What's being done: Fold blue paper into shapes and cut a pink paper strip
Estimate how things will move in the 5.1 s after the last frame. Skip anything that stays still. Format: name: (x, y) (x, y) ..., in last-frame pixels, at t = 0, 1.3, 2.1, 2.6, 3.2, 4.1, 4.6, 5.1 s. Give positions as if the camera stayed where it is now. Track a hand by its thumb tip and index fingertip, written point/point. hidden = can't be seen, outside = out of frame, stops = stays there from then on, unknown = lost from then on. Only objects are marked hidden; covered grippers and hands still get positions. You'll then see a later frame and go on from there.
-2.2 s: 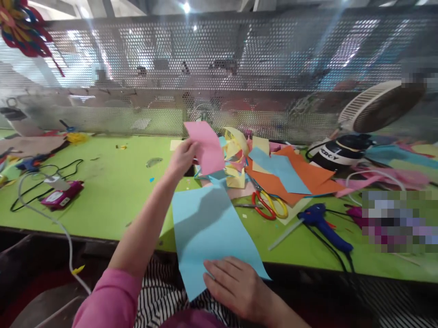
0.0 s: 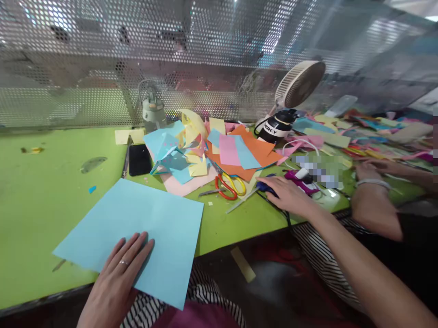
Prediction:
large light blue paper sheet: (140, 235) (154, 229) (144, 233) (149, 224) (155, 219) (158, 217) (158, 222) (153, 222)
blue hot glue gun: (270, 190) (256, 179) stops
left hand: (124, 272)/(152, 242) (133, 261)/(154, 234) (136, 279)/(146, 266) (136, 229)/(134, 234) (148, 211)/(140, 218) (147, 207)/(141, 214) (144, 220)/(143, 224) (145, 208)/(142, 213)
right hand: (267, 190)/(255, 180) (214, 226)/(204, 214) (203, 242)/(193, 236) (210, 223)/(214, 229) (211, 225)/(218, 233) (212, 229)/(218, 235) (211, 233)/(210, 237) (211, 232)/(205, 232)

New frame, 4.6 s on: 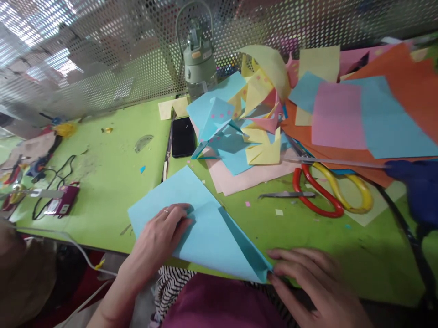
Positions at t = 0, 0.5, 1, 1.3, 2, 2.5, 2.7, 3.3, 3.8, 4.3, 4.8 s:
large light blue paper sheet: (198, 224) (194, 222) (195, 223) (195, 223) (193, 220) (196, 219) (198, 219) (191, 217) (192, 219) (192, 219) (196, 221)
left hand: (184, 218)/(184, 221) (187, 201)/(184, 204) (186, 203)/(183, 208) (186, 202)/(183, 207) (224, 238)/(205, 196) (226, 259)/(203, 198) (227, 260)/(204, 198) (226, 252)/(204, 197) (216, 253)/(204, 197) (214, 255)/(203, 197) (223, 252)/(202, 197)
right hand: (277, 269)/(275, 273) (277, 267)/(266, 261) (277, 268)/(261, 264) (279, 268)/(263, 266) (279, 270)/(272, 266) (279, 277)/(271, 260) (270, 274)/(259, 256) (249, 248)/(245, 237) (262, 262)/(265, 252) (279, 286)/(260, 273) (288, 300)/(271, 285)

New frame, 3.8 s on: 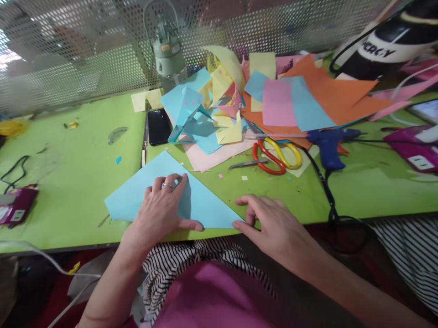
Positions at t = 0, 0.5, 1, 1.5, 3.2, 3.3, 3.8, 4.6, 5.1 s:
large light blue paper sheet: (175, 195) (176, 194) (179, 195) (178, 196) (185, 195) (181, 197) (186, 179) (202, 298) (208, 295)
left hand: (200, 221)/(185, 175) (198, 223)/(184, 175) (206, 218)/(183, 176) (207, 220)/(184, 176) (184, 261)/(158, 208) (184, 256)/(157, 209) (155, 218)/(171, 210) (43, 203)/(98, 184) (64, 178)/(110, 168)
right hand: (237, 217)/(238, 208) (249, 228)/(235, 223) (256, 238)/(244, 231) (245, 231)/(239, 223) (232, 229)/(224, 209) (233, 227)/(223, 210) (285, 239)/(340, 126) (195, 242)/(220, 226) (209, 235)/(241, 231)

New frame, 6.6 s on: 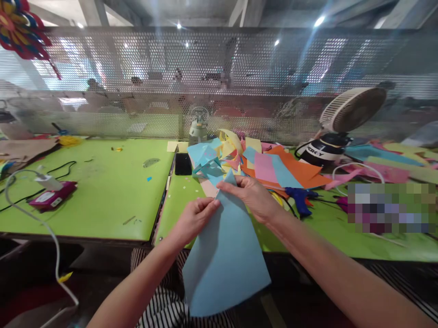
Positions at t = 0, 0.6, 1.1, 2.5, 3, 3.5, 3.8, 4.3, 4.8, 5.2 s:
large light blue paper sheet: (227, 255) (227, 253) (223, 256) (225, 245) (228, 223) (203, 206) (191, 214) (200, 242) (198, 229) (200, 221)
left hand: (224, 200)/(221, 216) (226, 205)/(223, 215) (227, 205)/(221, 215) (196, 185)/(191, 193) (172, 171)/(171, 174) (167, 228)/(179, 242) (194, 237)/(201, 242) (185, 235)/(189, 245) (149, 205)/(152, 202) (217, 241)/(216, 215)
right hand: (217, 181)/(219, 188) (218, 181)/(225, 190) (213, 184)/(220, 195) (213, 205)/(219, 214) (231, 200)/(238, 208) (233, 213)/(214, 221) (224, 248)/(223, 261) (218, 304)/outside unknown

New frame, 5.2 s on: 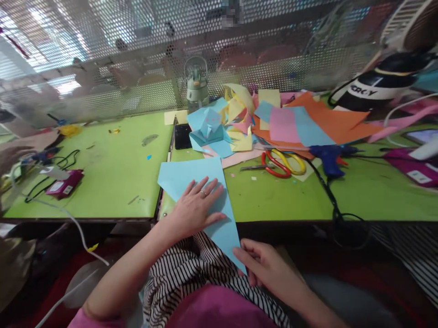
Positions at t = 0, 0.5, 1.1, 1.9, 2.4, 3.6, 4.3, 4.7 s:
large light blue paper sheet: (205, 196) (204, 189) (203, 189) (200, 183) (220, 178) (214, 194) (221, 196) (212, 201)
metal tweezers: (253, 168) (253, 168) (253, 168) (253, 168) (253, 168) (253, 168) (263, 166) hidden
left hand: (225, 215)/(224, 188) (227, 210)/(219, 183) (225, 210)/(221, 181) (221, 195)/(201, 171) (233, 217)/(211, 185) (209, 238)/(202, 205) (212, 224)/(222, 215) (185, 216)/(197, 213)
right hand: (229, 245)/(244, 265) (236, 242)/(249, 267) (237, 245)/(249, 267) (223, 230)/(224, 205) (254, 228)/(253, 200) (308, 191)/(304, 182) (266, 167)/(268, 170) (257, 182)/(260, 188)

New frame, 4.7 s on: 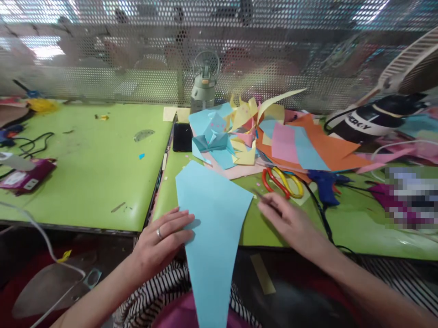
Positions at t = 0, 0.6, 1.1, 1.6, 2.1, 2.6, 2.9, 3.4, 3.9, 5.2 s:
large light blue paper sheet: (214, 223) (220, 241) (216, 147) (195, 221) (201, 226) (200, 198) (196, 203) (208, 201) (201, 191) (202, 192)
left hand: (181, 238)/(195, 236) (179, 261)/(198, 257) (132, 148)/(63, 53) (153, 225)/(181, 211) (154, 237)/(174, 231) (161, 211)/(153, 218) (161, 227)/(154, 239) (161, 217)/(166, 220) (161, 208)/(154, 217) (162, 210)/(154, 216)

